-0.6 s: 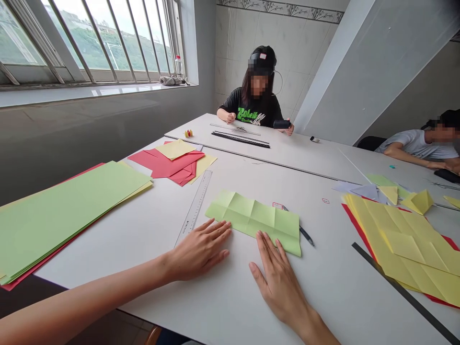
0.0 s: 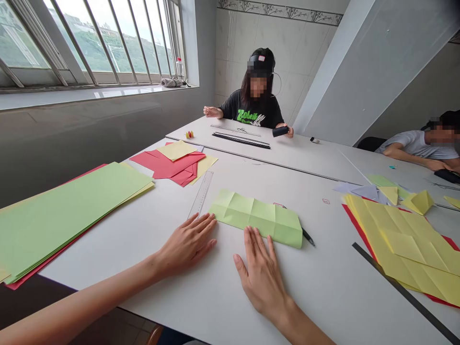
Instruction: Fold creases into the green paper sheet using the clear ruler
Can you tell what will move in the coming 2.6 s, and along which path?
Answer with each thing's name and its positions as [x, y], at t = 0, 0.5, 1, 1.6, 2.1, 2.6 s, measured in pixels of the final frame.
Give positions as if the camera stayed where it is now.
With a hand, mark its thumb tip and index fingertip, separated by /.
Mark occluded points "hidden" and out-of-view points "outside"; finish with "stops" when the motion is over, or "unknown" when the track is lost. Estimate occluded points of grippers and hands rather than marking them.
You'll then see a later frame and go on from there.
creased green paper sheet: [256, 217] [253, 216] [254, 217] [264, 227] [238, 221] [232, 242]
left hand: [214, 243]/[221, 224] [213, 240]/[219, 222] [217, 204]/[209, 179] [213, 203]/[217, 186] [201, 191]/[187, 199] [199, 186]/[183, 197]
right hand: [236, 256]/[243, 228] [284, 264]/[298, 241] [301, 247]/[311, 233] [295, 262]/[313, 234] [304, 257]/[309, 231] [283, 264]/[274, 248]

